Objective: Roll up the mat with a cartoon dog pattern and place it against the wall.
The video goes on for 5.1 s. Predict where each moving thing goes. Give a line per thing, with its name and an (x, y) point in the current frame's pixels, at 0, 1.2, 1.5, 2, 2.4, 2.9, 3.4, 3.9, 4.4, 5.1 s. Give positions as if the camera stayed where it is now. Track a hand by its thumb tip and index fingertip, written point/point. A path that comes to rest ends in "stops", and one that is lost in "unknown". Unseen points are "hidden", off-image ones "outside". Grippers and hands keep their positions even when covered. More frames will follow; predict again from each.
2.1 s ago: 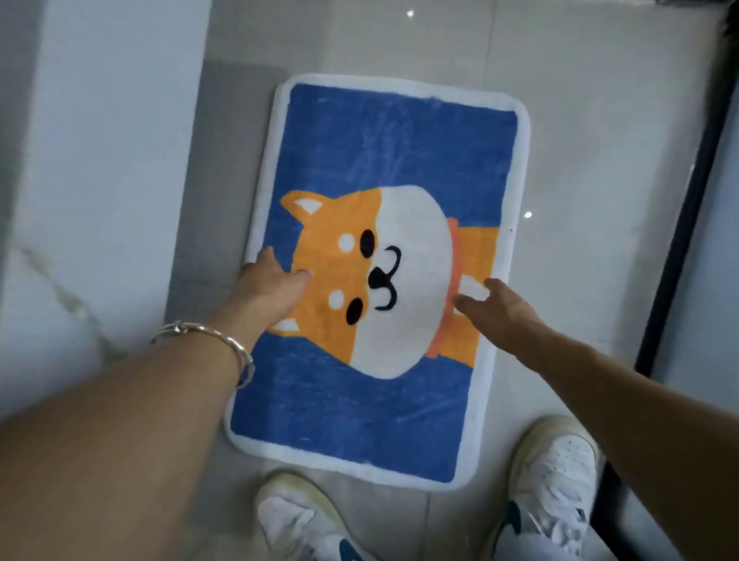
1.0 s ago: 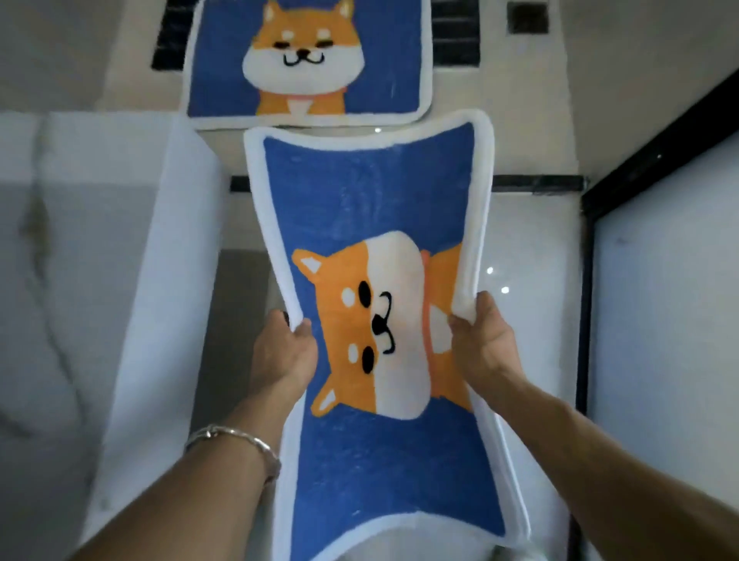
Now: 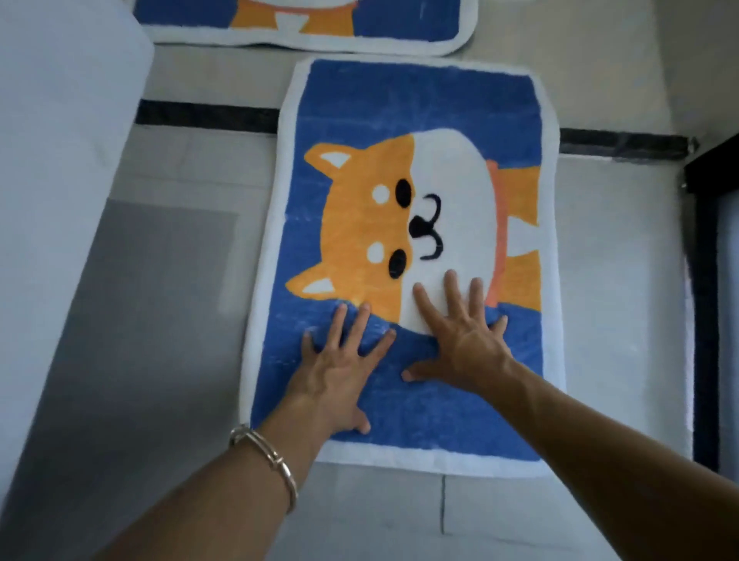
blue cartoon dog mat: (413, 231) (417, 233) (414, 233) (415, 236) (416, 234) (414, 235) (417, 238) (416, 249) (418, 257) (418, 278)
left hand: (371, 425)/(392, 324) (371, 434)/(404, 359) (358, 440)/(374, 434) (404, 458)/(390, 408) (386, 372)/(385, 367) (370, 402)/(378, 384) (385, 372)/(415, 337) (377, 378)/(404, 350) (367, 379)/(382, 357) (373, 408)/(392, 396)
right hand: (400, 373)/(417, 282) (407, 478)/(402, 361) (413, 430)/(418, 421) (418, 436)/(413, 419) (433, 419)/(429, 401) (449, 411)/(438, 402) (442, 395)/(437, 369) (451, 384)/(442, 366) (451, 382)/(445, 367) (469, 406)/(462, 393)

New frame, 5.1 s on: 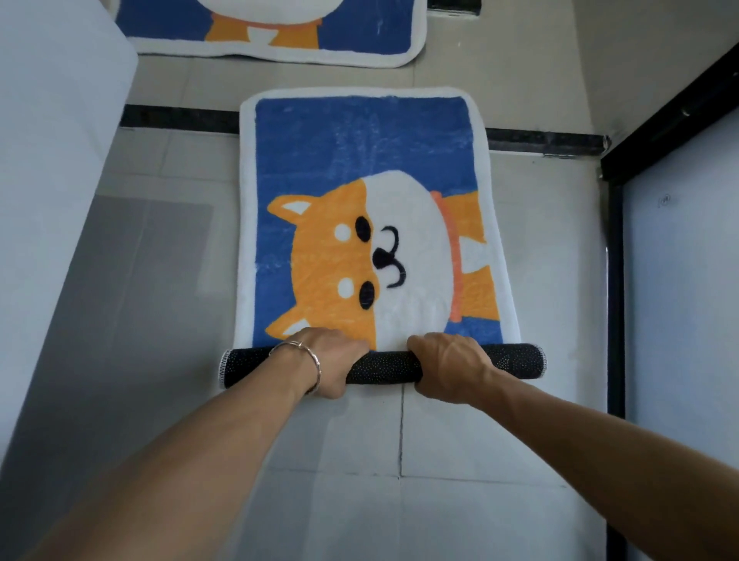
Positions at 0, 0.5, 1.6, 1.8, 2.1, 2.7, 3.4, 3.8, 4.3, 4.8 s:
blue cartoon dog mat: (375, 257) (373, 260) (373, 258) (374, 262) (371, 261) (377, 267) (377, 272) (377, 276) (380, 283) (380, 291)
left hand: (337, 370)/(355, 360) (337, 373)/(348, 355) (331, 377)/(373, 326) (353, 358)/(385, 312) (358, 356)/(378, 302) (351, 353)/(372, 309) (362, 354)/(374, 318) (367, 353)/(378, 314) (367, 352)/(377, 309) (372, 362)/(380, 323)
right hand: (421, 365)/(416, 356) (427, 369)/(413, 348) (408, 347)/(395, 325) (411, 350)/(396, 326) (416, 348)/(389, 311) (409, 353)/(396, 324) (418, 356)/(402, 320) (415, 352)/(395, 310) (417, 355)/(399, 314) (417, 358)/(398, 311)

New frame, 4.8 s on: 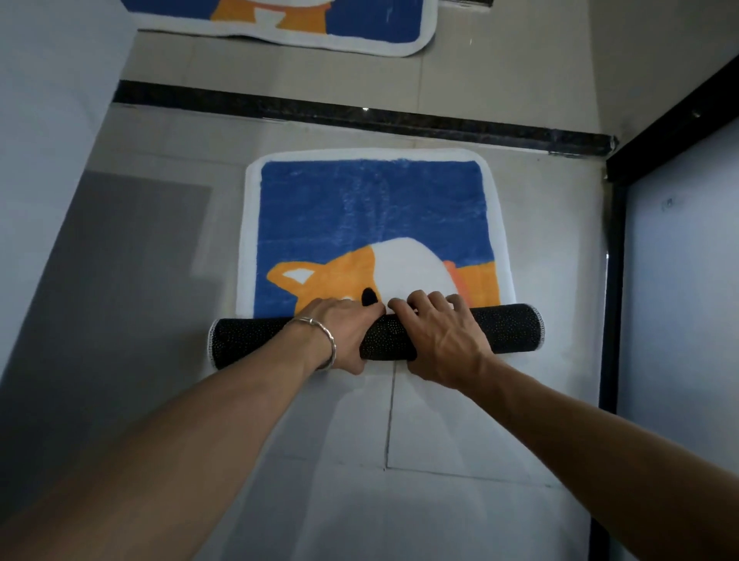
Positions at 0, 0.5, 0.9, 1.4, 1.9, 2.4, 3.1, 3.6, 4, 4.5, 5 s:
blue cartoon dog mat: (375, 281) (375, 278) (377, 281) (377, 285) (377, 289) (375, 294) (373, 304) (374, 312) (375, 307) stops
left hand: (364, 352)/(374, 314) (365, 342)/(379, 302) (361, 339)/(377, 297) (363, 340)/(373, 303) (359, 333)/(375, 291) (371, 340)/(381, 288) (368, 339)/(373, 294) (359, 341)/(369, 288) (365, 339)/(378, 270) (360, 329)/(379, 267) (360, 320)/(383, 263)
right hand: (409, 351)/(393, 303) (405, 346)/(400, 304) (408, 343)/(402, 305) (410, 345)/(406, 306) (406, 336)/(408, 300) (407, 335)/(402, 295) (400, 344)/(400, 294) (397, 348)/(405, 304) (403, 336)/(405, 289) (402, 331)/(400, 276) (397, 341)/(395, 266)

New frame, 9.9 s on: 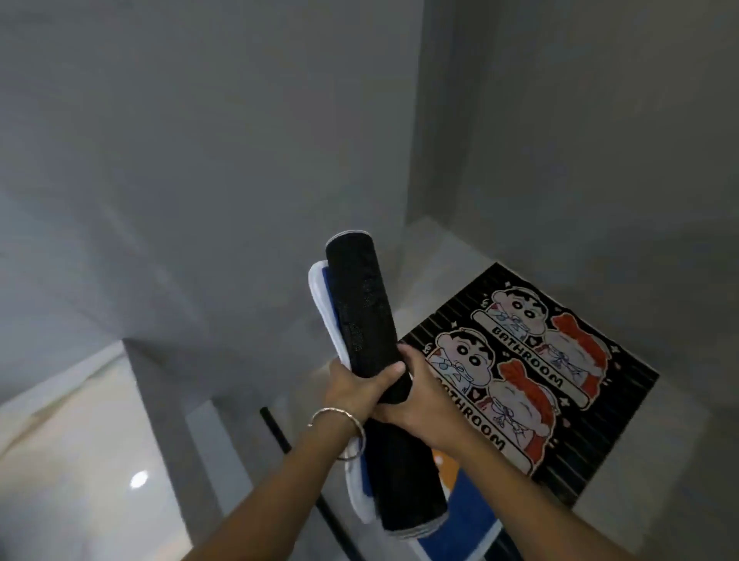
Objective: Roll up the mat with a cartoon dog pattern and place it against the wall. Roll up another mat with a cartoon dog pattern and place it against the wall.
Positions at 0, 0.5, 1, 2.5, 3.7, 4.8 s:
blue cartoon dog mat: (379, 387) (315, 398) (336, 454) (280, 473) (285, 473) (311, 476)
left hand: (412, 364)/(373, 357) (331, 393)/(310, 394) (346, 446)/(325, 448) (271, 463)/(258, 466) (283, 444)/(253, 450) (437, 454)/(424, 439)
right hand: (366, 412)/(388, 348) (315, 421)/(325, 379) (338, 485)/(341, 450) (277, 500)/(289, 462) (288, 489)/(293, 468) (450, 460)/(461, 449)

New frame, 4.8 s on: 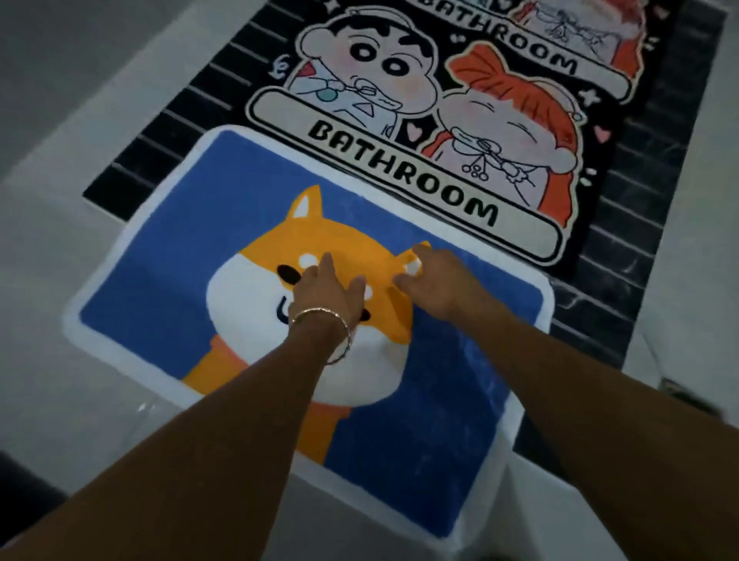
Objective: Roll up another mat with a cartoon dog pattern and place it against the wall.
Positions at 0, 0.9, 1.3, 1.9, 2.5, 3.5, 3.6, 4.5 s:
blue cartoon dog mat: (309, 318) (333, 303) (347, 312) (319, 307) (220, 236) (227, 236) (231, 241) (233, 251)
left hand: (358, 272)/(321, 251) (220, 350)/(152, 341) (302, 313)/(276, 260) (252, 304)/(227, 257) (105, 244)/(60, 187) (234, 425)/(247, 408) (238, 422)/(250, 403) (246, 428)/(248, 396)
right hand: (391, 272)/(413, 242) (339, 267)/(360, 217) (360, 251)/(388, 201) (362, 214)/(369, 208) (238, 212)/(262, 178) (286, 411)/(282, 397) (291, 409)/(285, 392) (301, 408)/(285, 396)

